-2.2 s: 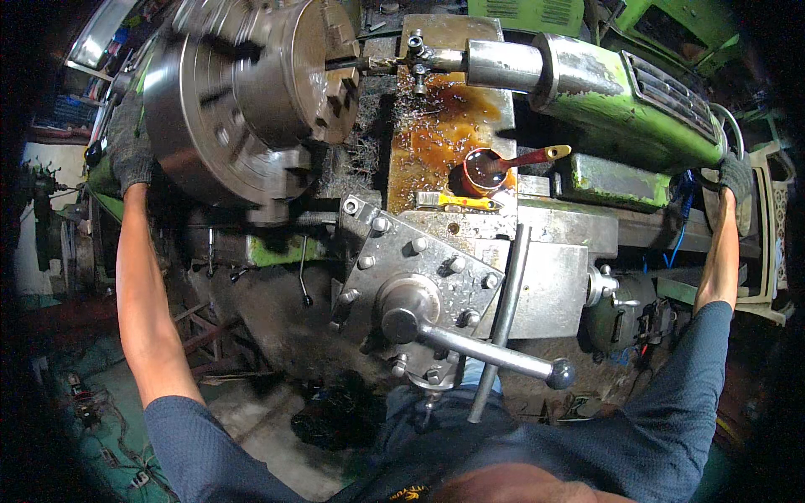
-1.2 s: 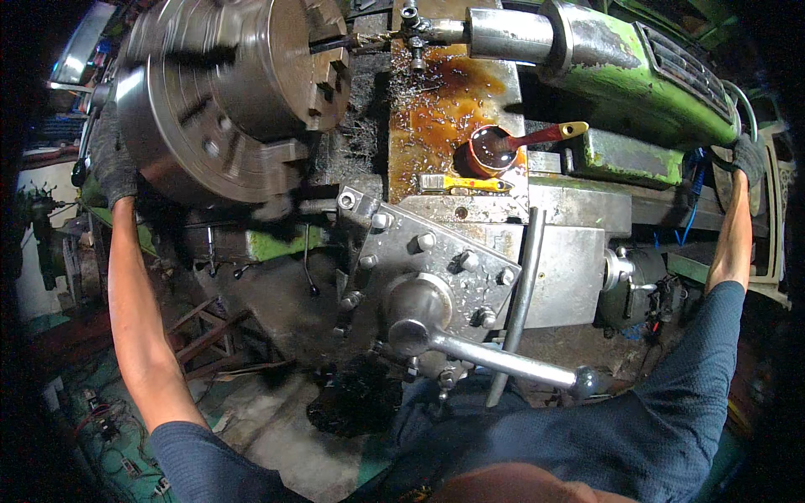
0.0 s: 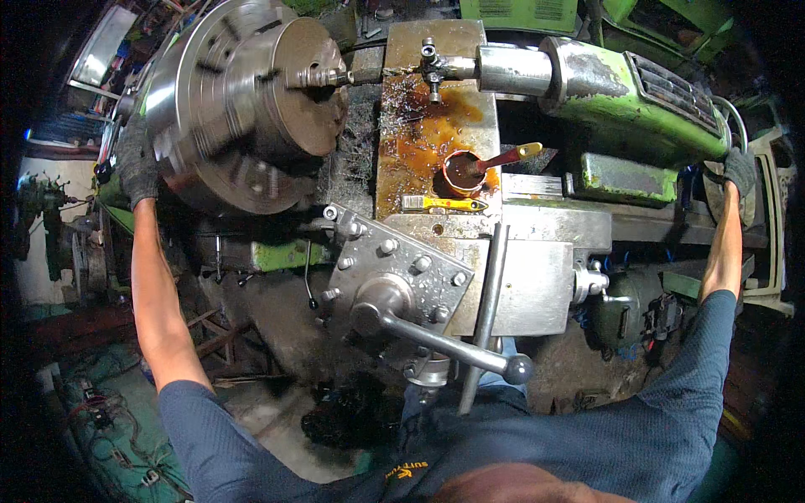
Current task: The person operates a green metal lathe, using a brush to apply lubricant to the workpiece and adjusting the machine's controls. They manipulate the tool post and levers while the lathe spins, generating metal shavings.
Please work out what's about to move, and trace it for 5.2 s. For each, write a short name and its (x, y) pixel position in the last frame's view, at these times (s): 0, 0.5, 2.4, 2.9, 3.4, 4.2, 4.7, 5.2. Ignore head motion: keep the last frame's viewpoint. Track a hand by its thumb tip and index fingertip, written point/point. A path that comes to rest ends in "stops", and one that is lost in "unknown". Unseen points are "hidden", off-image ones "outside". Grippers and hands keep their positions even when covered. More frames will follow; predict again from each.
blue air blow gun: hidden hidden (514, 81) (503, 78) (496, 69) (499, 63) (438, 55) (434, 58)
right hand: (737, 145)/(743, 148) (733, 161)/(743, 150) (532, 116)/(528, 83) (525, 106)/(520, 80) (525, 100)/(521, 74) (523, 98)/(508, 65) (454, 92)/(465, 83) (455, 90)/(463, 83)

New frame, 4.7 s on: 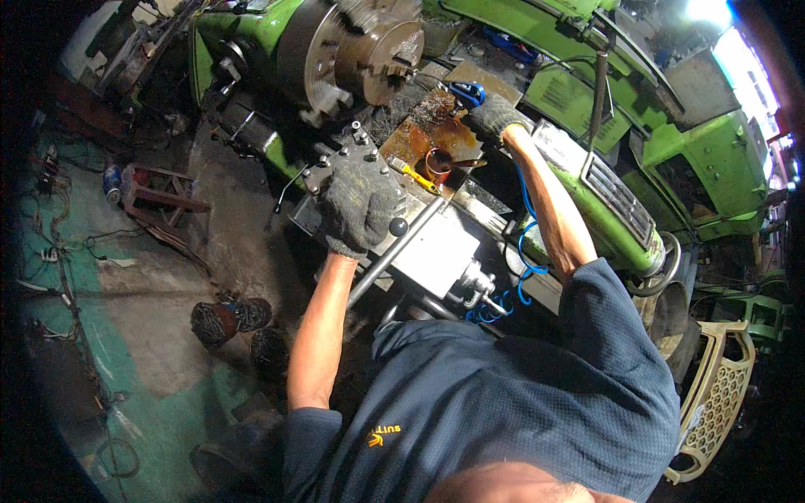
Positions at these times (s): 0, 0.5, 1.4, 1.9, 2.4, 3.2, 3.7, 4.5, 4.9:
blue air blow gun: (467, 93) (464, 94) (457, 88) (563, 217) (612, 325) hidden hidden hidden hidden
left hand: (388, 198)/(381, 194) (384, 201)/(385, 198) (380, 198)/(375, 190) (370, 186)/(366, 178) (368, 193)/(360, 190) (275, 202)/(272, 196) (289, 214)/(290, 216) (276, 200)/(274, 196) (246, 21)/(246, 11)
right hand: (461, 118)/(472, 118) (463, 117)/(472, 119) (454, 105)/(464, 107) (563, 249)/(573, 235) (608, 316)/(612, 322) (596, 311)/(614, 314) (434, 385)/(458, 376) (419, 383)/(435, 382) (468, 293)/(497, 286)

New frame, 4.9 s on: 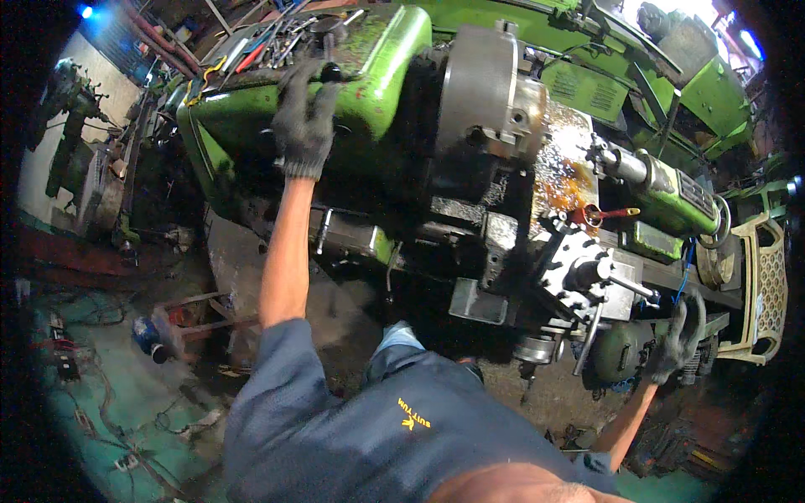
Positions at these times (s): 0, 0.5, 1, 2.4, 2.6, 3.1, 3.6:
long steel pipe: (592, 327) (592, 327) (592, 327) (592, 327) (592, 327) (597, 303) (596, 303)
T-handle chuck key: hidden hidden hidden (501, 52) (506, 57) (535, 51) (547, 54)
round steel lathe chuck: (488, 113) (502, 106) (493, 95) (496, 112) (478, 118) (489, 120) (489, 120)
left hand: (334, 93)/(324, 77) (247, 124)/(239, 107) (326, 209)/(320, 192) (495, 62)/(517, 59) (498, 64)/(526, 64) (541, 64)/(555, 52) (567, 85)/(558, 62)
right hand: (681, 307)/(690, 294) (513, 43)/(518, 23) (511, 37)/(519, 32) (483, 206)/(510, 178) (559, 309)/(575, 294) (576, 333)/(578, 340) (572, 348)/(572, 353)

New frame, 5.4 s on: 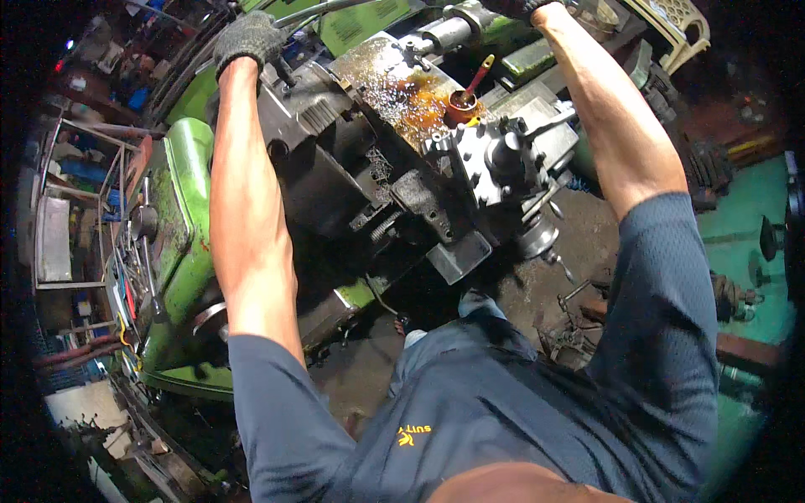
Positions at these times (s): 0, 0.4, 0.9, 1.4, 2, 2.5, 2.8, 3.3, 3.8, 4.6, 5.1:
long steel pipe: (358, 3) (323, 13) (525, 50) (529, 152) (535, 158) (542, 156) stops
T-handle chuck key: (264, 28) (260, 52) (258, 62) (260, 72) (263, 52) (257, 67) (270, 84) (275, 79) (272, 77) (257, 68) (221, 77)
small cylindrical metal workpiece: hidden hidden hidden hidden (344, 64) (344, 64) (363, 60) hidden hidden hidden hidden
left hand: (283, 29)/(266, 29) (277, 45)/(257, 47) (242, 118)/(230, 93) (276, 56)/(294, 34) (267, 58)/(274, 37) (273, 70)/(267, 36) (279, 53)/(277, 33) (273, 29)/(276, 22) (260, 39)/(270, 28) (251, 23)/(247, 10) (238, 73)/(221, 63)
right hand: outside outside (552, 83)/(556, 79) (558, 182)/(566, 181) (554, 178)/(570, 181) (543, 90)/(545, 82) (391, 85)/(379, 72) (370, 92)/(369, 89) (386, 76)/(387, 68) (604, 248)/(600, 253) (613, 105)/(611, 106)

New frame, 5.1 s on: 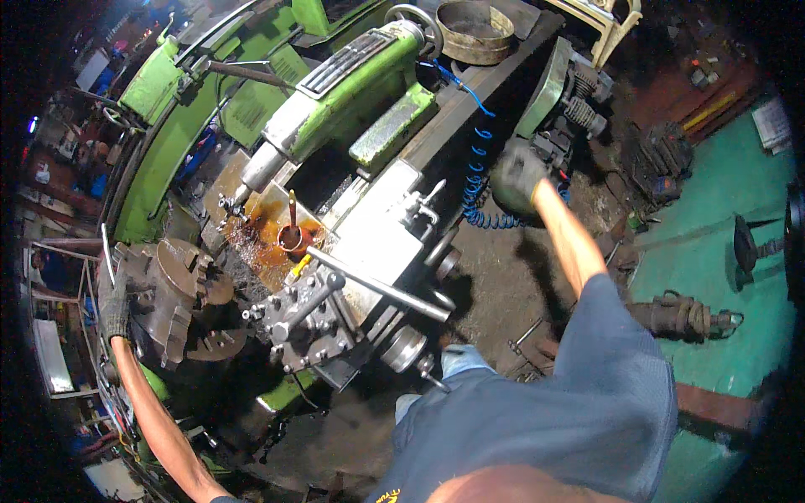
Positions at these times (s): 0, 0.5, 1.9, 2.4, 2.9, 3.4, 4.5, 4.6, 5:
T-handle chuck key: (113, 277) (111, 303) (112, 302) (118, 277) (131, 269) (130, 282) (133, 287) stops
small cylindrical metal workpiece: hidden hidden (351, 67) (357, 180) (357, 307) (237, 293) hidden hidden (205, 256)
left hand: (121, 273)/(111, 259) (119, 288)/(109, 276) (118, 289)/(112, 279) (122, 267)/(120, 259) (129, 252)/(127, 245) (128, 263)/(128, 259) (138, 283)/(128, 271) (144, 274)/(134, 260) (131, 264)/(127, 263)
right hand: (510, 147)/(509, 149) (451, 72)/(457, 76) (353, 72)/(361, 50) (388, 145)/(389, 139) (430, 226)/(409, 230) (285, 206)/(282, 201) (217, 250)/(216, 245) (224, 244)/(224, 238) (233, 236)/(231, 231)

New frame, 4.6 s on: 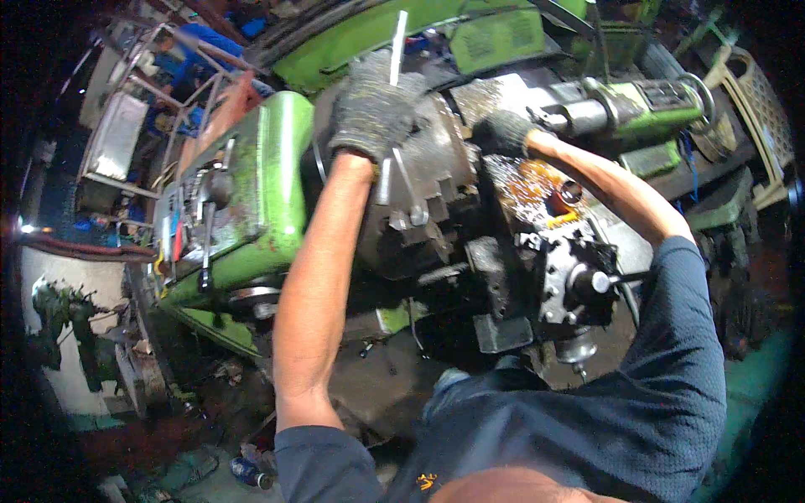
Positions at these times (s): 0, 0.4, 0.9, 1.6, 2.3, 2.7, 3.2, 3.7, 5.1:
long steel pipe: (623, 284) (623, 284) (623, 284) (623, 284) (623, 284) (623, 284) (612, 273) (623, 199) (548, 97)
T-handle chuck key: (391, 107) (389, 108) (378, 107) (376, 87) (386, 78) (375, 67) (417, 71) (416, 125) (405, 142)
small cylindrical metal workpiece: hidden (479, 142) (468, 140) (458, 135) (454, 139) hidden hidden hidden hidden
left hand: (408, 101)/(408, 78) (414, 78)/(396, 73) (412, 78)/(398, 80) (419, 61)/(399, 56) (306, 144)/(300, 142) (444, 30)/(438, 32) (502, 49)/(479, 48) (425, 129)/(413, 123) (437, 133)/(426, 127)
right hand: (480, 143)/(478, 138) (501, 145)/(496, 138) (488, 150)/(474, 136) (486, 149)/(464, 132) (480, 157)/(464, 133) (561, 146)/(552, 120) (621, 302)/(624, 301) (642, 231)/(647, 229) (601, 102)/(601, 86)

